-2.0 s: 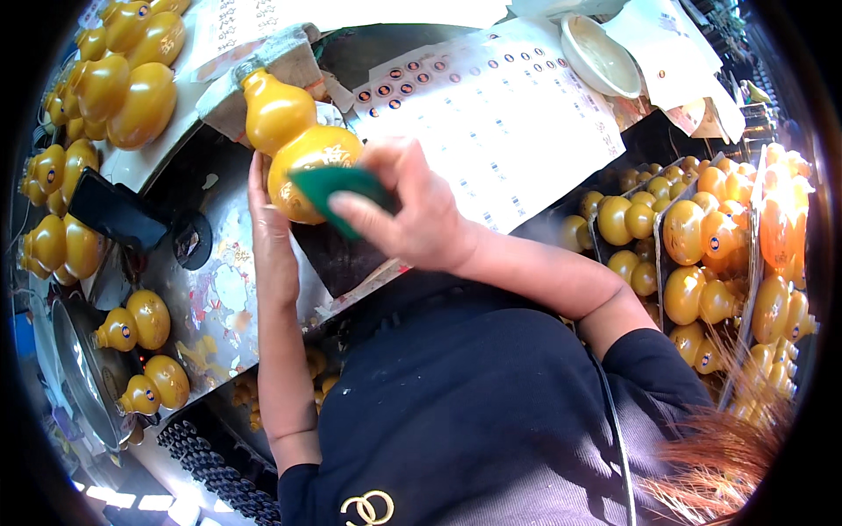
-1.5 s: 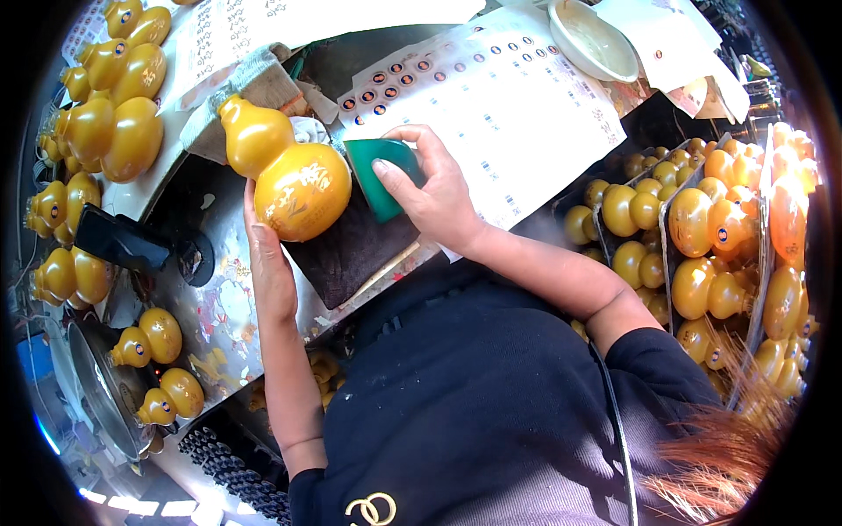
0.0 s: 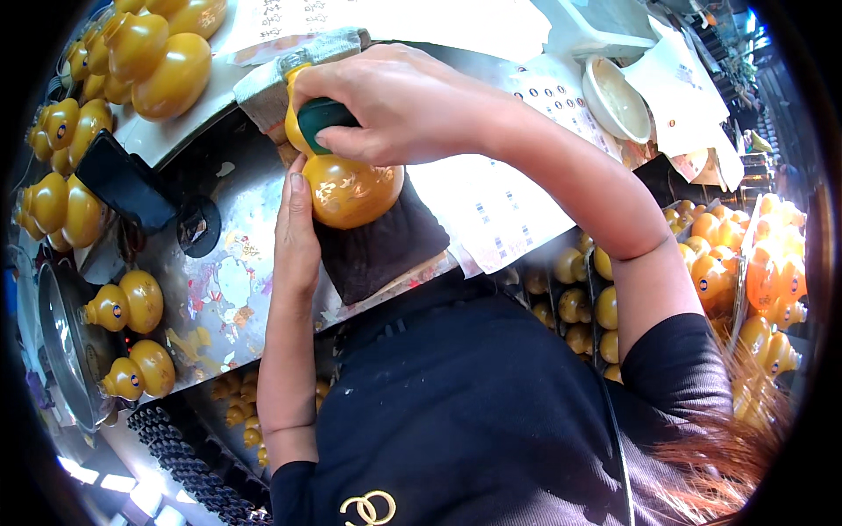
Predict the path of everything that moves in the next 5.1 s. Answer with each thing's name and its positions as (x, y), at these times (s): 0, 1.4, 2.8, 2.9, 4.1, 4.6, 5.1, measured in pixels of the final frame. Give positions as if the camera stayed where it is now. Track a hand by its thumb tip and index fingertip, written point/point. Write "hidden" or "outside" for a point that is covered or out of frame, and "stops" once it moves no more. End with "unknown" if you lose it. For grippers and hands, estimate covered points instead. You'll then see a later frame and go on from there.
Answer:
yellow gourd-shaped bottle with gold lettering: (342, 164) (333, 149) (304, 164) (303, 165) (336, 151) stops
green squeegee card: (322, 124) (404, 176) (494, 116) (495, 114) (406, 130) (405, 151) (408, 154)
small round blue logo decal: hidden hidden (456, 94) (455, 94) (313, 112) (306, 120) (308, 121)
left hand: (289, 173)/(311, 152) (299, 175)/(305, 150) (252, 208)/(244, 180) (251, 208)/(244, 180) (300, 124)/(276, 99) (300, 129)/(286, 104) (296, 120)/(286, 101)
right hand: (330, 137)/(315, 115) (398, 185)/(414, 153) (466, 97)/(460, 87) (465, 98)/(459, 88) (322, 108)/(321, 77) (315, 121)/(353, 92) (325, 116)/(341, 108)

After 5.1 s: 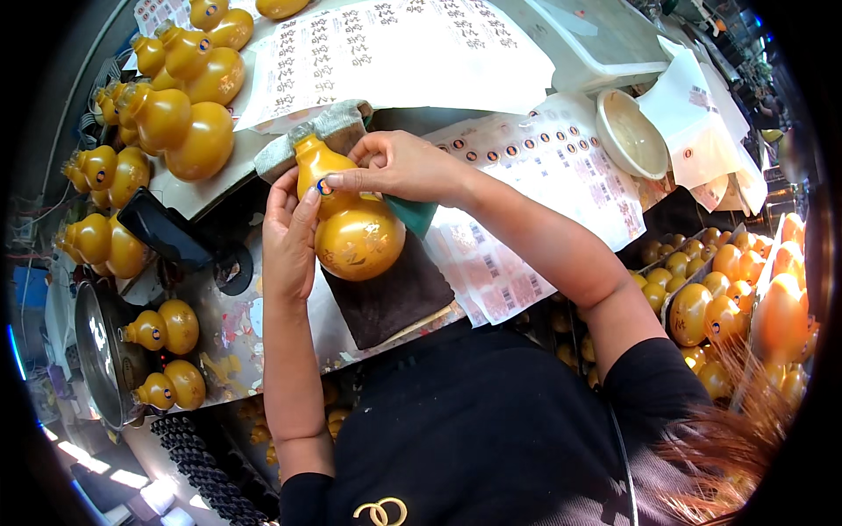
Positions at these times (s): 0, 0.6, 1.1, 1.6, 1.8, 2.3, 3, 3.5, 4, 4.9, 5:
green squeegee card: (414, 216) (408, 216) (406, 221) (410, 221) (410, 217) (403, 222) (409, 224) (402, 225) (400, 225) (316, 138) (325, 156)
left hand: (310, 189)/(304, 166) (304, 187)/(305, 168) (308, 185)/(309, 167) (312, 190)/(309, 169) (300, 184)/(310, 167) (302, 180)/(310, 167) (304, 189)/(310, 170) (301, 179)/(314, 168) (298, 185)/(316, 168) (335, 197)/(324, 169) (302, 191)/(315, 169)
right hand: (335, 187)/(354, 171) (329, 177)/(350, 172) (328, 183)/(351, 174) (333, 185)/(350, 177) (333, 176)/(346, 178) (325, 172)/(348, 176) (332, 184)/(347, 179) (324, 171)/(352, 178) (328, 173)/(353, 183) (317, 145)/(307, 115) (336, 163)/(313, 149)

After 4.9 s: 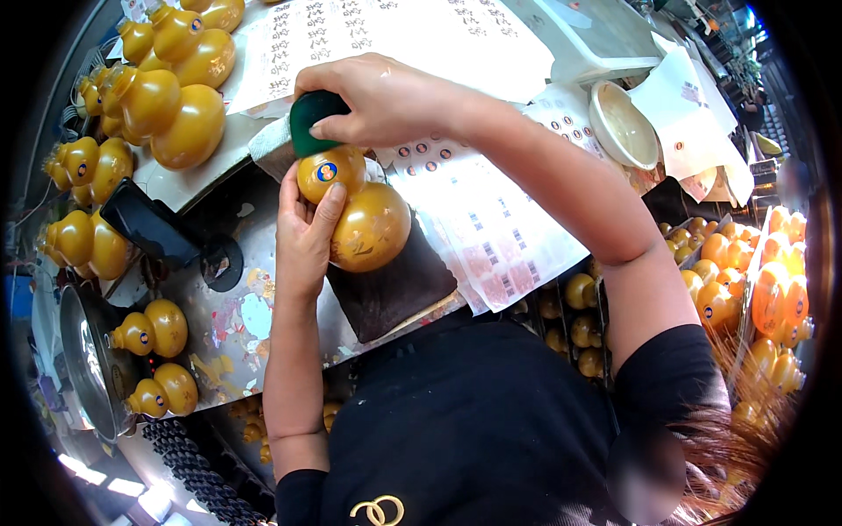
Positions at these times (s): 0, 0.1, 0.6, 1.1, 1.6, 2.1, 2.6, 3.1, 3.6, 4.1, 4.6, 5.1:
yellow gourd-shaped bottle with gold lettering: (353, 204) (349, 203) (346, 201) (349, 205) (311, 316) (212, 442) (346, 400) (335, 388) (329, 343) (323, 344) (327, 344) hidden
green squeegee card: (316, 121) (330, 139) (357, 213) (326, 105) (454, 104) (380, 150) (308, 221) (323, 216) (366, 214) (387, 206) (395, 225) (396, 280)
yellow gourd-shaped bottle: hidden hidden hidden hidden hidden (309, 388) (309, 388) (309, 388) (309, 388) (309, 388) (310, 392) (188, 493)
small round blue logo decal: (326, 171) (327, 171) (324, 171) (328, 172) (322, 322) (212, 447) hidden hidden hidden hidden hidden hidden
left hand: (335, 184)/(321, 155) (300, 177)/(312, 154) (294, 180)/(315, 157) (282, 141)/(279, 121) (278, 292)/(264, 290) (177, 456)/(179, 456) (345, 400)/(344, 405) (343, 388)/(340, 390) (340, 345)/(336, 341) (335, 350)/(328, 346) (308, 402)/(305, 402) outside
right hand: (318, 128)/(306, 97) (341, 147)/(318, 131) (383, 215)/(366, 213) (325, 109)/(331, 91) (453, 83)/(441, 74) (372, 130)/(363, 118) (299, 212)/(283, 196) (312, 208)/(300, 193) (359, 207)/(344, 183) (382, 197)/(367, 175) (388, 215)/(374, 190) (374, 228)/(388, 274)

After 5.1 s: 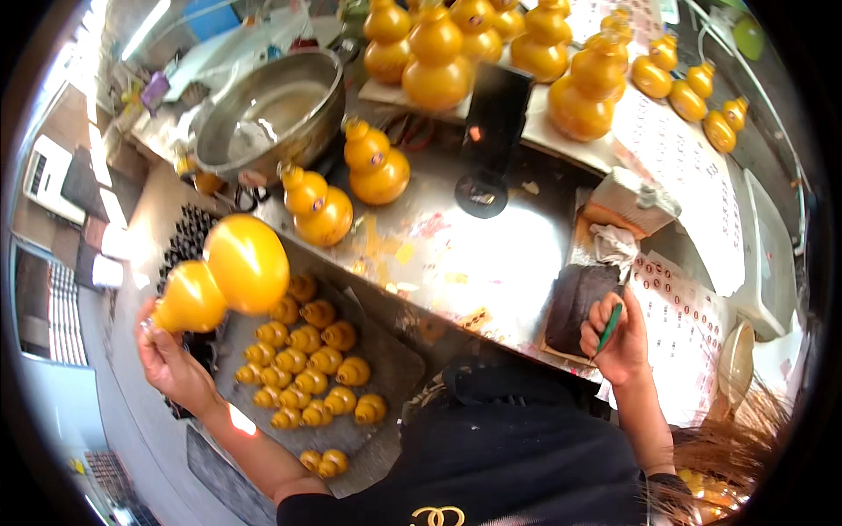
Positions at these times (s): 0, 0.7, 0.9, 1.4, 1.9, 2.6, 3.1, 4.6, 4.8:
green squeegee card: (609, 326) (649, 359) (644, 352) (640, 349) (623, 374) (617, 340) (624, 371) (679, 360) (678, 350)
yellow gourd-shaped bottle: (226, 276) (280, 89) (277, 94) (197, 131) (382, 88) (613, 251) (599, 238) (607, 248) (602, 245)
clear decal with barcode and text: hidden hidden hidden hidden hidden hidden (651, 326) (665, 301) (649, 293)
left hand: (153, 330)/(154, 309) (272, 87)/(276, 83) (271, 95)/(275, 94) (185, 104)/(179, 97) outside (597, 301)/(616, 241) (587, 277)/(611, 227) (589, 288)/(603, 224) (585, 293)/(601, 228)
right hand: (628, 286)/(611, 318) (668, 330)/(655, 351) (664, 322)/(650, 343) (655, 326)/(643, 339) (639, 319)/(624, 312) (609, 297)/(639, 249) (647, 328)/(656, 309) (670, 315)/(670, 309) (656, 311)/(653, 302)

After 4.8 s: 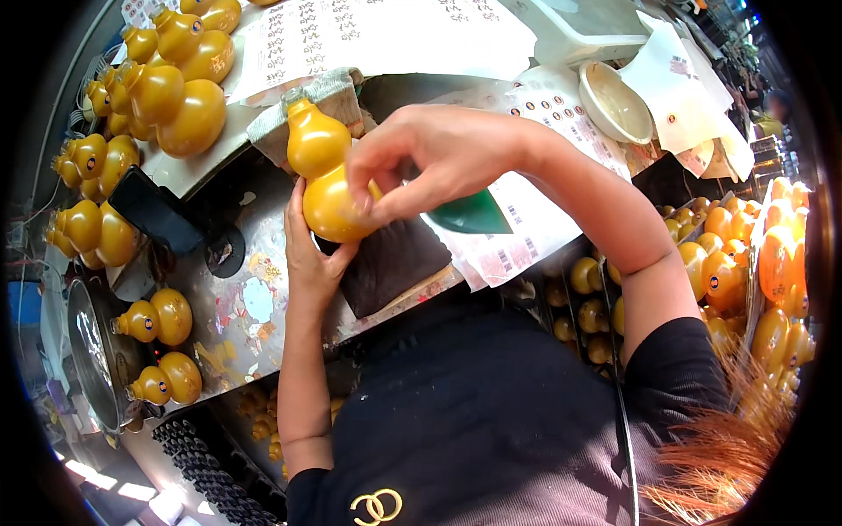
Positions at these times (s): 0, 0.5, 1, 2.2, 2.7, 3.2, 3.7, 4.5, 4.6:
green squeegee card: (470, 213) (432, 203) (433, 230) (426, 235) (429, 242) (429, 242) (426, 240) (417, 204) (416, 198)
left hand: (356, 234)/(302, 178) (332, 212)/(305, 174) (335, 216)/(303, 176) (340, 217)/(309, 175) (349, 224)/(307, 175) stops
right hand: (384, 218)/(379, 208) (352, 154)/(372, 132) (365, 192)/(376, 157) (367, 202)/(374, 155) (372, 218)/(370, 157) (372, 213)/(375, 164) (365, 209)/(373, 165) (403, 186)/(395, 154) (408, 193)/(399, 161)

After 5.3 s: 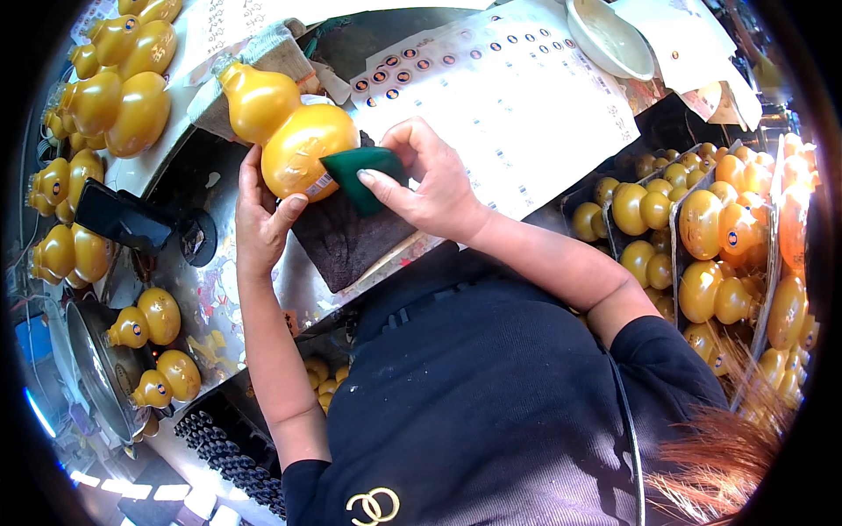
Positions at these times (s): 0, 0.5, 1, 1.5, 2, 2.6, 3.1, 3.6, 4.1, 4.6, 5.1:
green squeegee card: (364, 176) (399, 181) (392, 164) (389, 178) (387, 196) (388, 192) (390, 204) (397, 189) (386, 194) (382, 144) (351, 144)
left hand: (305, 195)/(265, 142) (302, 166)/(251, 134) (280, 160)/(270, 136) (287, 143)/(263, 127) (270, 169)/(266, 140) (276, 155)/(271, 134) (284, 175)/(265, 137) (263, 172)/(266, 137) (266, 158)/(268, 132) (244, 154)/(269, 129) (259, 134)/(277, 119)
right hand: (368, 179)/(386, 152) (329, 135)/(351, 105) (301, 144)/(333, 109) (305, 140)/(331, 109) (314, 150)/(332, 111) (306, 144)/(337, 114) (314, 161)/(333, 105) (321, 145)/(330, 102) (309, 142)/(331, 105) (363, 86)/(345, 104) (344, 148)/(357, 109)

